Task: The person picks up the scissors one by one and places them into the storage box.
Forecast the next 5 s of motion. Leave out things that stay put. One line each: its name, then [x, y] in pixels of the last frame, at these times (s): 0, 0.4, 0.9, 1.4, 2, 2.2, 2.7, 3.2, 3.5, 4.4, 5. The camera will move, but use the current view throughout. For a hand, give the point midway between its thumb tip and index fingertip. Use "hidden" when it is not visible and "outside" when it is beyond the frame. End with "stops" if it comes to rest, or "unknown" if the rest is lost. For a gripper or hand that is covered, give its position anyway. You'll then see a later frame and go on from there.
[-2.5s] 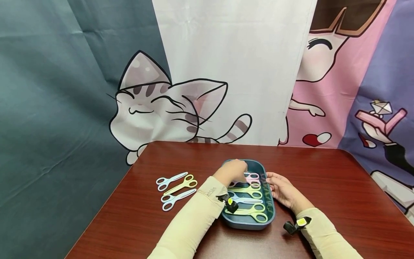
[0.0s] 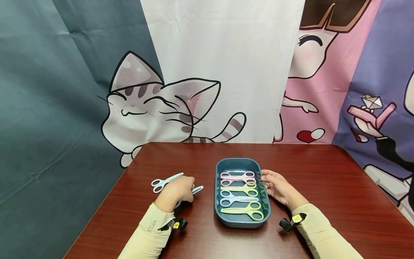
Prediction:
light blue scissors: [187, 194] [195, 189] [218, 177] [237, 178] [236, 185] stops
left hand: [189, 195] [196, 190] [220, 180] [238, 181] [238, 187] [238, 188] [237, 189] [238, 189] [238, 188] [184, 179] [172, 192]

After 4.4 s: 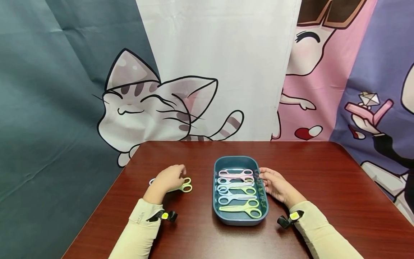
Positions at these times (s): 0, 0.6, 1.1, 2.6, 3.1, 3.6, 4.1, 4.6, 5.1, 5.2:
yellow-green scissors: [177, 187] [176, 187] [182, 182] [245, 191] [242, 196] stops
left hand: [182, 178] [170, 190] [178, 186] [238, 193] [238, 198] [236, 198] [231, 183] [178, 167] [165, 178] [164, 179]

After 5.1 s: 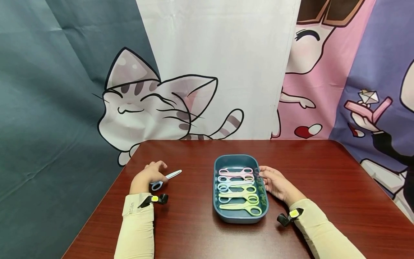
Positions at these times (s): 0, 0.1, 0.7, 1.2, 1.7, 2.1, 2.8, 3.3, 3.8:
light blue scissors: [165, 178] [165, 178] [165, 178] [184, 174] [216, 180] [233, 188] [237, 203] stops
left hand: [165, 176] [165, 178] [164, 180] [182, 176] [213, 183] [231, 192] [235, 205] stops

